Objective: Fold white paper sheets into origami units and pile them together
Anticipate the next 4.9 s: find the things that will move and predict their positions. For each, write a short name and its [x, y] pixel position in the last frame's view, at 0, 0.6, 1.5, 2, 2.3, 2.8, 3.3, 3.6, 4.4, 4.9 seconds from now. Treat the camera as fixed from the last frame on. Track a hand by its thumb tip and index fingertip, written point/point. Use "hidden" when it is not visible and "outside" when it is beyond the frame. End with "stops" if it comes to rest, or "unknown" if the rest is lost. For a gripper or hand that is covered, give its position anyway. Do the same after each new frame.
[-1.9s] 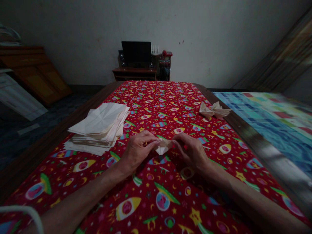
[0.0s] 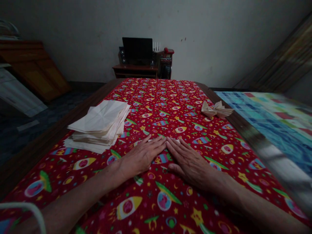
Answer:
folded white paper origami unit: [166, 143] [164, 143] [166, 144] [166, 147] [166, 146] [166, 140] [164, 153] [168, 157] [170, 160] [172, 160]
left hand: [147, 156]/[168, 145] [138, 155]/[157, 148] [154, 140]/[154, 141] [158, 143]/[160, 143] [157, 145]/[161, 142] [159, 137]/[161, 138] [160, 147]/[163, 147] [163, 151]/[167, 147] [169, 158]/[175, 158] [169, 148]/[169, 162]
right hand: [168, 167]/[165, 144] [179, 161]/[172, 146] [181, 145]/[179, 142] [181, 148]/[179, 150] [178, 150]/[177, 150] [180, 149]/[179, 151] [172, 154]/[174, 157] [172, 151]/[177, 160] [177, 155]/[179, 161] [176, 154]/[178, 162]

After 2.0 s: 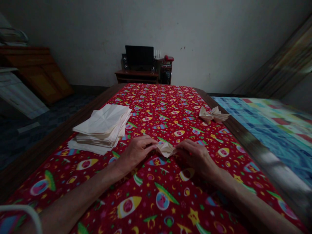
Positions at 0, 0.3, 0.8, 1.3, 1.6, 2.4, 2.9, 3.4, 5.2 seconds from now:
folded white paper origami unit: [165, 150] [165, 148] [165, 143] [163, 156] [167, 159] [168, 162] [171, 162] [171, 155] [212, 108]
left hand: [157, 146]/[159, 145] [157, 147]/[160, 144] [158, 140]/[160, 141] [159, 150]/[162, 149] [162, 153]/[166, 149] [168, 160]/[174, 160] [168, 150]/[168, 163] [168, 149]/[169, 158] [165, 153]/[169, 154]
right hand: [179, 151]/[177, 153] [176, 152]/[175, 153] [178, 151]/[177, 154] [170, 156]/[172, 159] [171, 153]/[175, 162] [175, 157]/[178, 163] [174, 156]/[176, 164] [178, 159]/[175, 152] [214, 104]/[213, 104]

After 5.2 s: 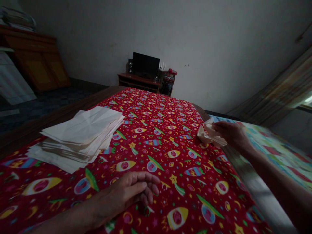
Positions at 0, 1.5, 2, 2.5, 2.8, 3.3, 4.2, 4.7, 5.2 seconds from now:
folded white paper origami unit: [213, 131] [204, 133] [203, 133] [202, 132] [201, 131] [201, 131] [217, 137] stops
left hand: [153, 184]/[158, 185] [154, 184]/[159, 187] [153, 183]/[158, 186] [152, 182]/[158, 186] [153, 184]/[158, 188] [154, 186]/[158, 188] [133, 166]/[141, 163] [87, 147]/[92, 136] unknown
right hand: [215, 126]/[213, 127] [209, 132]/[208, 135] [206, 133]/[207, 136] [204, 133]/[206, 136] [200, 133]/[203, 134] [202, 131]/[205, 134] [176, 165]/[176, 170] stops

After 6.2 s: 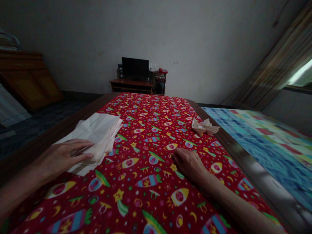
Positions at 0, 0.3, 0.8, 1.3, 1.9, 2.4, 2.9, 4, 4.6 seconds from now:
creased white paper sheet: [92, 131] [91, 130] [91, 131] [91, 131] [150, 146] [155, 149] [156, 157] [158, 158] [157, 155]
left hand: [97, 152]/[93, 147] [95, 148]/[92, 146] [84, 148]/[87, 147] [71, 134]/[73, 137] [152, 166]/[149, 170] [161, 175]/[163, 169] [136, 168]/[146, 163] [142, 159]/[135, 169] [142, 157]/[137, 163]
right hand: [175, 155]/[176, 159] [174, 155]/[176, 159] [175, 155]/[176, 160] [175, 155]/[176, 159] [174, 157]/[174, 156] [172, 165]/[168, 167] [176, 169]/[169, 166] [173, 157]/[176, 163] [172, 152]/[174, 155]

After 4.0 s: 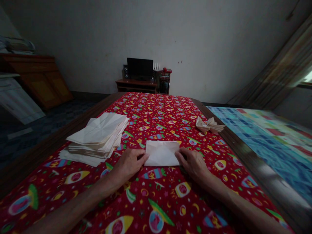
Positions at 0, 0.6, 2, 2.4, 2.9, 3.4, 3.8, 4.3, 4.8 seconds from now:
right hand: [178, 153]/[180, 160] [176, 149]/[178, 152] [176, 149]/[178, 151] [176, 149]/[179, 151] [176, 148]/[178, 151] [176, 149]/[178, 152] [176, 149]/[178, 151] [176, 148]/[178, 149] [169, 182]/[165, 158]

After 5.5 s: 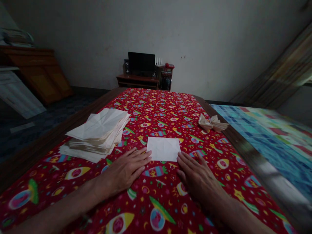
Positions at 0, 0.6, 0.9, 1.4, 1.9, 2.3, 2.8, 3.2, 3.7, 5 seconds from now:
creased white paper sheet: [163, 149] [165, 147] [163, 147] [162, 145] [166, 139] [162, 149] [163, 151] [163, 151] [163, 150] [163, 144]
left hand: [143, 168]/[153, 160] [153, 149]/[158, 145] [146, 143]/[151, 135] [143, 142]/[149, 133] [157, 143]/[156, 130] [153, 144]/[148, 125] [161, 173]/[166, 155] [157, 170]/[162, 149] [158, 171]/[168, 152] [155, 143]/[152, 126]
right hand: [180, 170]/[176, 159] [165, 162]/[160, 159] [164, 161]/[159, 156] [167, 155]/[162, 151] [174, 135]/[170, 138] [170, 145]/[170, 136] [173, 149]/[172, 142] [180, 161]/[170, 160] [178, 162]/[168, 156] [175, 147]/[177, 152]

